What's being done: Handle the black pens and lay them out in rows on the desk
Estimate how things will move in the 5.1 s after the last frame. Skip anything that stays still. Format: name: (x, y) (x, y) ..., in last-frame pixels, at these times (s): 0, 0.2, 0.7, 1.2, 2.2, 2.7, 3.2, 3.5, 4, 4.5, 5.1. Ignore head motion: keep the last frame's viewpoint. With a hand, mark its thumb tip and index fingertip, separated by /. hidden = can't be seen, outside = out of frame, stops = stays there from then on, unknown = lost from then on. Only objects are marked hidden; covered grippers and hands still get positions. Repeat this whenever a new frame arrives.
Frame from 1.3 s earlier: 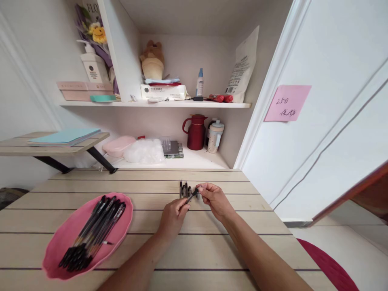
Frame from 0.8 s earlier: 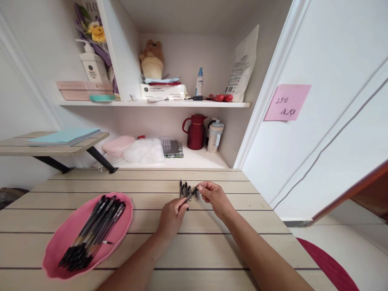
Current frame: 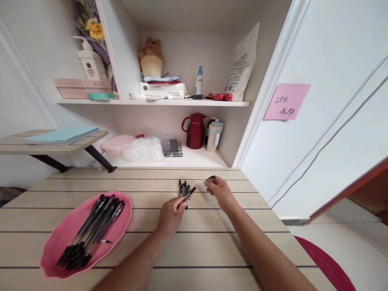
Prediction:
black gel pen: (188, 196) (188, 197) (189, 197) (188, 197) (84, 205) (95, 217) hidden hidden hidden hidden hidden
clear and black pen cap: (210, 179) (209, 177) (198, 185) (196, 189) (93, 191) (106, 204) hidden hidden hidden hidden hidden
black gel pen: (186, 189) (186, 189) (186, 189) (186, 189) (186, 189) (186, 189) (185, 193) (180, 191) (167, 185) (176, 188) (184, 191)
left hand: (186, 203)/(190, 202) (186, 204)/(190, 202) (186, 204)/(190, 202) (186, 204)/(189, 207) (80, 217)/(85, 219) (97, 223)/(96, 220) (168, 206)/(171, 204) (178, 193)/(181, 195) (169, 191)/(172, 194) (176, 194)/(179, 199) (183, 199)/(184, 204)
right hand: (207, 184)/(208, 185) (206, 179)/(208, 175) (200, 183)/(198, 180) (195, 188)/(194, 187) (199, 195)/(199, 202) (199, 196)/(197, 200) (185, 207)/(189, 205) (186, 205)/(187, 208) (190, 197)/(192, 192) (197, 199)/(193, 195) (192, 177)/(192, 176)

